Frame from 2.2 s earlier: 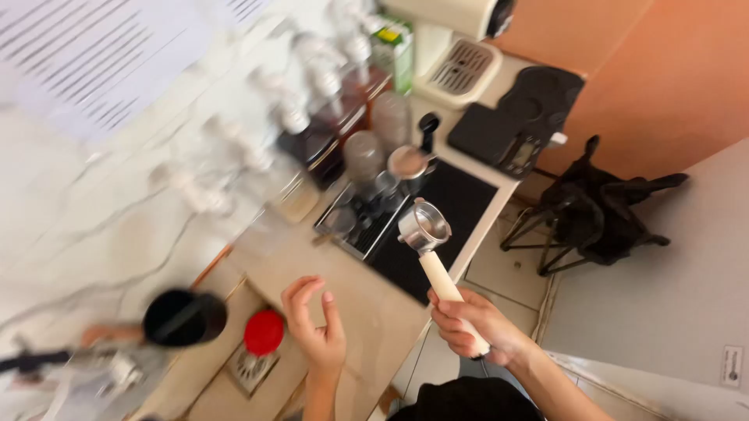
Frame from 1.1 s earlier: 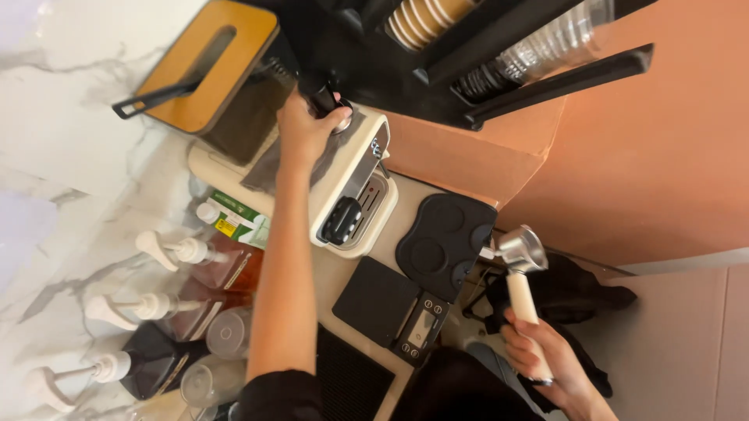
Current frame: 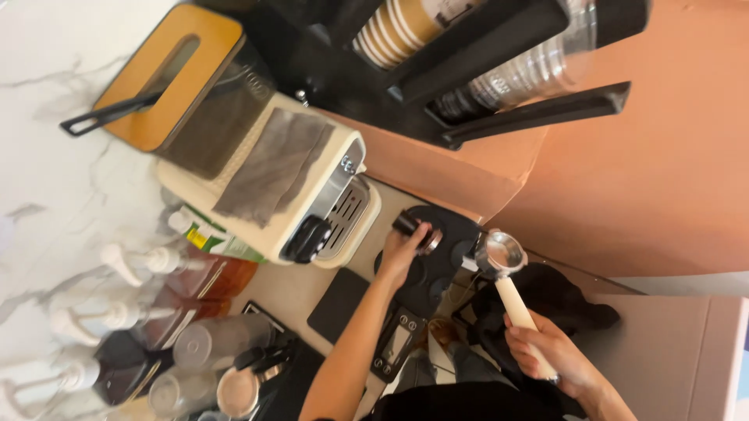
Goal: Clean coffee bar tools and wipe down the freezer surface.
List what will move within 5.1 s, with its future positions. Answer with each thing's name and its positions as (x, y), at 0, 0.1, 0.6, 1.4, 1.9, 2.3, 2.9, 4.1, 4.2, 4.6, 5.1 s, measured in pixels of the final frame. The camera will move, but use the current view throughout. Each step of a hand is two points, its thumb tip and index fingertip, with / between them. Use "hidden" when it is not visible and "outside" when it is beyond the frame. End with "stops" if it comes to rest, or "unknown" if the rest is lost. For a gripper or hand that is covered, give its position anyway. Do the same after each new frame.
portafilter with cream handle: (513, 297) (527, 305) (452, 270) (361, 253) stops
black-handled steel tamper: (418, 232) (425, 235) (396, 260) (266, 349) (312, 328) (362, 305) (387, 279) (407, 315) (433, 327) (448, 303) (438, 223)
large grey-brown cloth: (275, 166) (275, 166) (275, 166) (242, 202) (288, 329) (410, 296) (445, 296) (434, 320) (458, 335) (456, 336) (516, 334)
left hand: (424, 226)/(422, 223) (432, 230)/(428, 226) (401, 246)/(405, 240) (249, 325)/(263, 331) (321, 282)/(334, 261) (388, 279)/(363, 269) (421, 275)/(382, 247) (423, 298)/(424, 310) (463, 322)/(450, 332) (469, 302)/(463, 303) (428, 192)/(439, 204)
right hand: (512, 330)/(506, 327) (522, 335)/(517, 332) (461, 295)/(472, 282) (269, 232)/(260, 206) (337, 331)/(331, 311) (400, 273)/(395, 250) (408, 282)/(403, 244) (414, 266)/(398, 268) (442, 351)/(399, 310) (453, 275)/(440, 293) (550, 315)/(525, 311)

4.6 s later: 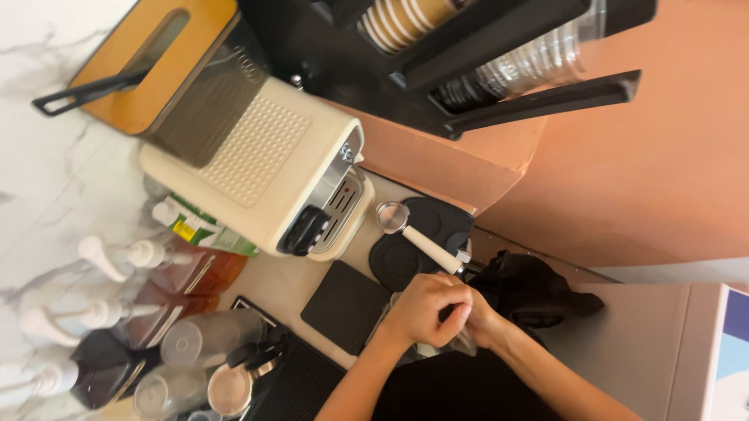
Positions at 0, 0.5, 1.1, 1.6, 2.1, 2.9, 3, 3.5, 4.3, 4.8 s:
portafilter with cream handle: (419, 240) (419, 240) (419, 240) (404, 287) (484, 383) (471, 376) (470, 368) outside (526, 378) (509, 343)
black-handled steel tamper: (447, 312) (427, 226) (433, 236) stops
large grey-brown cloth: (451, 340) (504, 334) (513, 320) (507, 316) (437, 299) (515, 299) (514, 297) (518, 285) (525, 263) (497, 259)
left hand: (467, 309)/(460, 310) (414, 196)/(424, 208) (412, 256)/(403, 257) (394, 271)/(404, 273) (479, 347)/(476, 342) (462, 358)/(448, 335) (467, 347)/(448, 330) outside (462, 314)/(488, 357) (452, 301)/(481, 339)
right hand: (441, 277)/(429, 296) (535, 310)/(510, 307) (551, 308)/(519, 299) (547, 307)/(512, 296) (468, 288)/(448, 289) (442, 340)/(463, 327) (435, 309)/(460, 308) outside (514, 298)/(541, 270) (526, 270)/(510, 239)

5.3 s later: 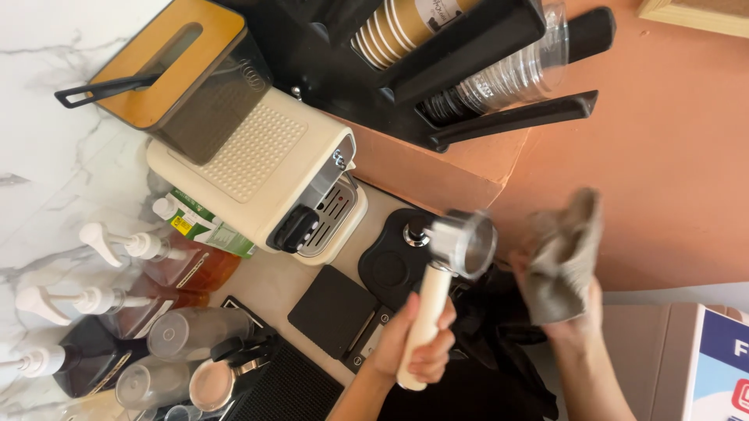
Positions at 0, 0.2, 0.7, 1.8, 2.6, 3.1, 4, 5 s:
portafilter with cream handle: (437, 290) (405, 273) (427, 291) (422, 292) (393, 270) (391, 282) (386, 289) (381, 293)
large grey-brown cloth: (562, 257) (572, 239) (472, 250) (427, 254) (446, 277) (401, 254) (422, 262) (428, 255)
left hand: (417, 295)/(447, 328) (388, 276)/(401, 307) (408, 288)/(432, 320) (399, 276)/(421, 298) (399, 274)/(388, 269) (398, 282)/(408, 292) (379, 284)/(396, 286) (376, 292)/(392, 312)
right hand: (575, 243)/(557, 225) (591, 239)/(586, 218) (451, 273)/(457, 255) (456, 251)/(438, 246) (438, 265)/(426, 254) (401, 288)/(410, 259) (427, 285)/(404, 267) (420, 236)/(422, 251)

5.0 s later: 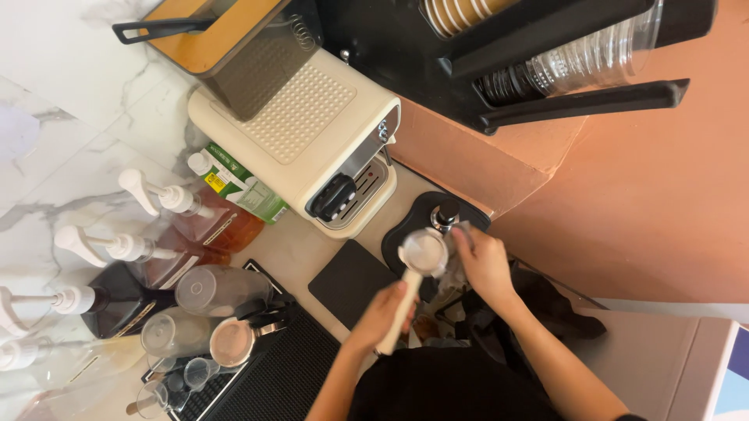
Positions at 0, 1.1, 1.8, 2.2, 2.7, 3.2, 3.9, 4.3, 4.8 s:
portafilter with cream handle: (410, 287) (335, 241) (356, 227) (367, 214) (370, 221) (373, 237) stops
large grey-brown cloth: (461, 251) (480, 299) (484, 292) (424, 207) (386, 185) (440, 292) (436, 304) (520, 348) (506, 331)
black digital coffee scale: (357, 290) (357, 290) (357, 290) (357, 290) (357, 290) (362, 331) (367, 334) (363, 329) (363, 329)
left hand: (404, 285)/(417, 305) (332, 218)/(334, 225) (344, 208)/(348, 206) (341, 201)/(358, 201) (352, 200)/(367, 199) (343, 332)/(312, 331) (343, 341)/(313, 340) (449, 335)/(435, 301) (481, 305)/(483, 284)
right hand: (455, 232)/(454, 246) (483, 280)/(478, 283) (485, 273)/(482, 277) (418, 185)/(425, 145) (364, 171)/(381, 125) (449, 273)/(438, 274) (439, 287)/(437, 281) (553, 312)/(541, 292) (530, 315)/(500, 267)

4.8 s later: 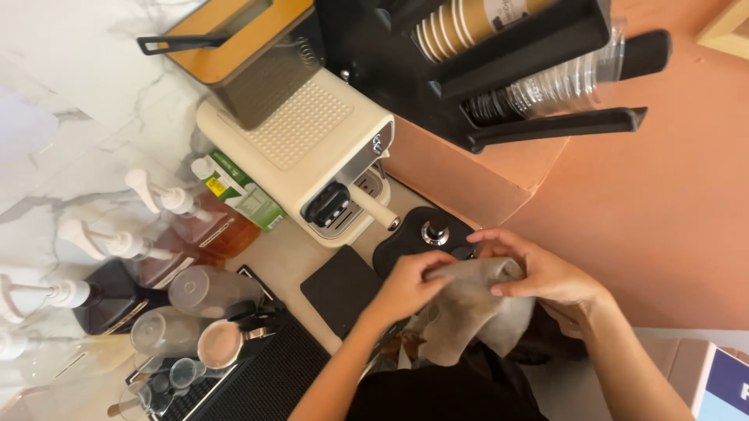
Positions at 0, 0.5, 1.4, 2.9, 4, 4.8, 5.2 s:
large grey-brown cloth: (474, 306) (267, 91) (291, 174) (312, 135) hidden hidden (225, 122)
black digital coffee scale: (348, 296) (348, 296) (348, 296) (348, 296) (394, 294) (377, 265) (413, 303)
small dark grey rag: hidden hidden hidden hidden outside outside (283, 319)
left hand: (452, 283)/(455, 266) (213, 104)/(202, 77) (256, 153)/(251, 137) (278, 105)/(202, 54) outside outside (299, 315)/(302, 297)
right hand: (495, 289)/(469, 247) (342, 52)/(335, 44) (347, 158)/(341, 136) (300, 182)/(295, 147) (398, 292)/(417, 265) (381, 265)/(400, 246) (422, 299)/(424, 283)

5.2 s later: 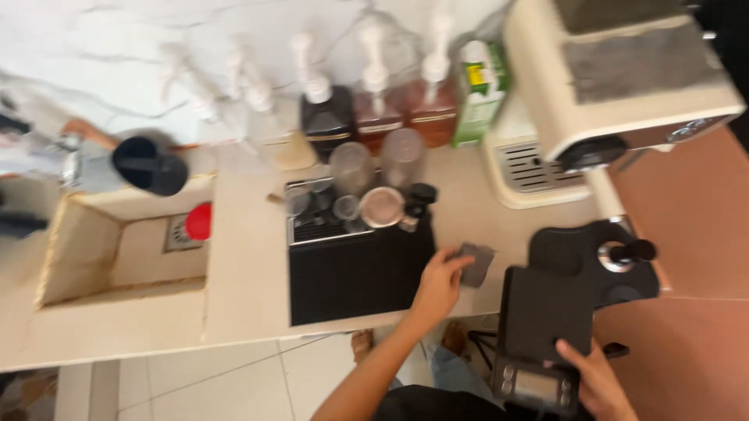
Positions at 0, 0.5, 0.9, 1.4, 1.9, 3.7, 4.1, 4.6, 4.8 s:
black digital coffee scale: (543, 339) (578, 371) (513, 267) (611, 356) (593, 344) (422, 238) hidden hidden hidden
small dark grey rag: (473, 263) (494, 246) (434, 311) (492, 246) (519, 303) (224, 260) (125, 307) (58, 345) outside
left hand: (456, 273)/(470, 259) (465, 265)/(487, 252) (413, 342)/(431, 324) (474, 270)/(493, 251) (488, 323)/(493, 327) (258, 283)/(261, 271) (158, 336)/(161, 310) (94, 362)/(99, 347) (41, 357)/(42, 348)
right hand: (559, 342)/(560, 330) (593, 391)/(596, 363) (529, 267)/(529, 248) (638, 350)/(621, 331) (614, 340)/(607, 313) (414, 258)/(424, 247) (261, 251)/(260, 241) (47, 246)/(42, 232) (4, 216)/outside

